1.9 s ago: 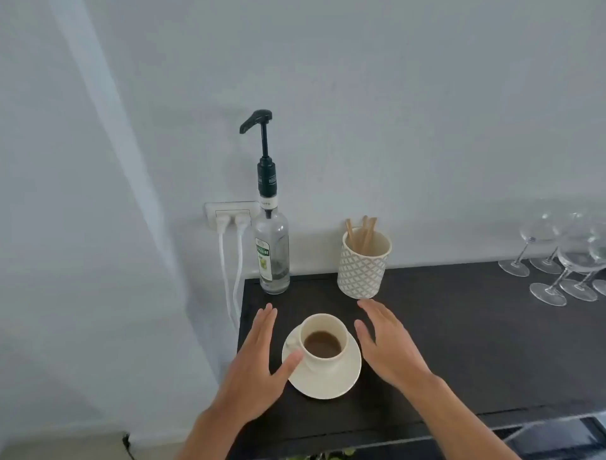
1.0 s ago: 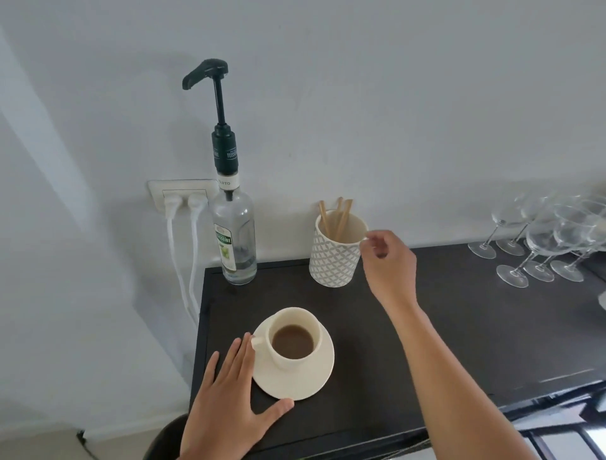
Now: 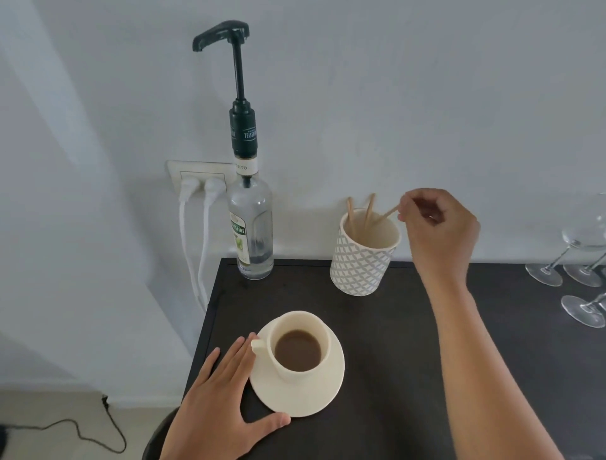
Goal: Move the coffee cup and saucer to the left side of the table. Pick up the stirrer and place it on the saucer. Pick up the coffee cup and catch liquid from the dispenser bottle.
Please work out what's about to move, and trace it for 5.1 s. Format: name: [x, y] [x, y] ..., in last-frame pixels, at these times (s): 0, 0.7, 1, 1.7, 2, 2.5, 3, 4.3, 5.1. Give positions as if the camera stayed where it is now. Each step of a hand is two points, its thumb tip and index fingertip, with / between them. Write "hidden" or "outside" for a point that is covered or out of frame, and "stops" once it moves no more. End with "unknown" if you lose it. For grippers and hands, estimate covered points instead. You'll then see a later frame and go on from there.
cream coffee cup: [297, 346] [297, 346] [297, 346] [297, 346] [296, 347] [267, 258] [194, 124] [198, 98] [192, 102]
wooden stirrer: [383, 217] [323, 373] stops
left hand: [296, 415]/[265, 331] [294, 413]/[260, 328] [295, 415]/[263, 329] [254, 362]/[250, 330] [265, 358]/[268, 350] [228, 265]/[234, 256] [133, 117]/[147, 113] [146, 87]/[155, 89] [135, 93]/[148, 96]
right hand: [410, 201]/[406, 198] [335, 416]/[328, 403] [330, 398]/[323, 376] [323, 372]/[327, 322] [314, 377]/[317, 321] [284, 272]/[283, 221] [258, 54]/outside [280, 78]/[226, 8] [286, 63]/outside

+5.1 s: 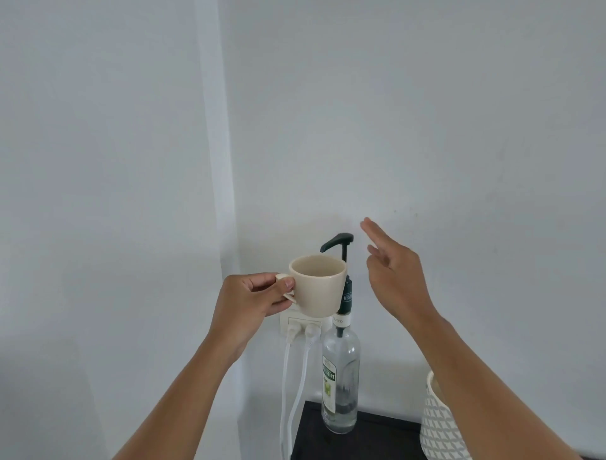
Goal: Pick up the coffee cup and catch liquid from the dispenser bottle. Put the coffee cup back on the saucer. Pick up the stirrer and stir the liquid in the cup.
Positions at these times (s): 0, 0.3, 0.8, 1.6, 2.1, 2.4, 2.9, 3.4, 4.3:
cream coffee cup: [317, 284] [329, 313] [369, 390] outside stops
left hand: [287, 280]/[293, 280] [299, 311]/[304, 307] [336, 392]/[340, 383] outside outside stops
right hand: [378, 260]/[362, 222] [365, 300]/[357, 284] [404, 381]/[390, 360] outside outside outside outside outside outside

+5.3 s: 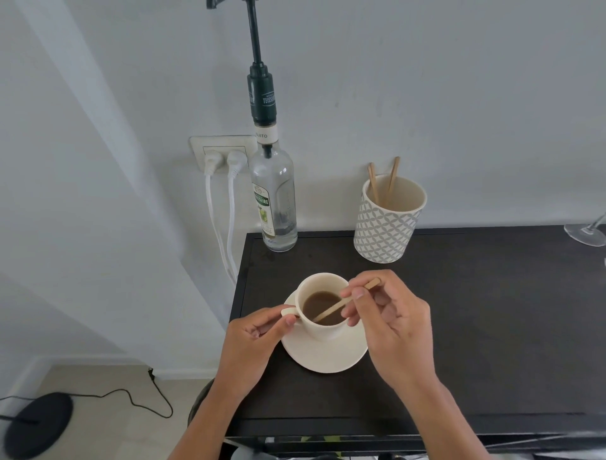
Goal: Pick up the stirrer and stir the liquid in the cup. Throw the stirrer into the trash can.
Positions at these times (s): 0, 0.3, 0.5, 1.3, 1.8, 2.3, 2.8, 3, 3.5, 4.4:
wooden stirrer: [347, 301] [359, 289] [364, 302] [383, 299] [405, 291] [415, 294] [404, 297] [395, 293] [168, 346] hidden
left hand: [292, 318]/[297, 306] [290, 318]/[298, 306] [291, 317]/[298, 305] [289, 317]/[295, 303] [289, 317]/[295, 304] [290, 318]/[294, 302] [289, 321]/[290, 304] [277, 317]/[282, 301] [103, 344]/[131, 335] [263, 303]/[272, 306]
right hand: [356, 287]/[348, 286] [371, 279]/[362, 275] [375, 285]/[368, 284] [422, 286]/[419, 285] [437, 286]/[432, 279] [456, 290]/[453, 280] [448, 293]/[442, 285] [441, 289]/[435, 281] [188, 328]/[189, 314] [361, 318]/[347, 319]

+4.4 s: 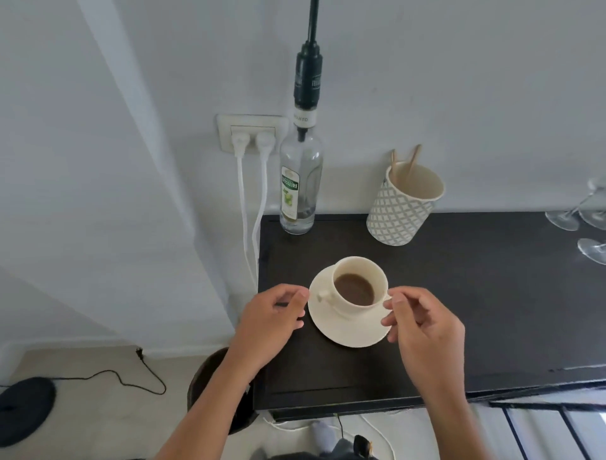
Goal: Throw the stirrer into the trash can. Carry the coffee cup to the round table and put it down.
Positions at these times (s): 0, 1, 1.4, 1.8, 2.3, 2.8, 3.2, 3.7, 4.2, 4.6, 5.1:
cream coffee cup: [356, 285] [356, 295] [260, 430] hidden hidden hidden hidden hidden hidden hidden hidden
cream saucer: [350, 305] [354, 316] [268, 445] outside hidden hidden hidden hidden hidden hidden hidden
left hand: [303, 286]/[309, 288] [338, 294]/[328, 299] outside/[229, 451] unknown
right hand: [400, 298]/[389, 299] [385, 283]/[371, 283] [284, 412]/[273, 384] unknown

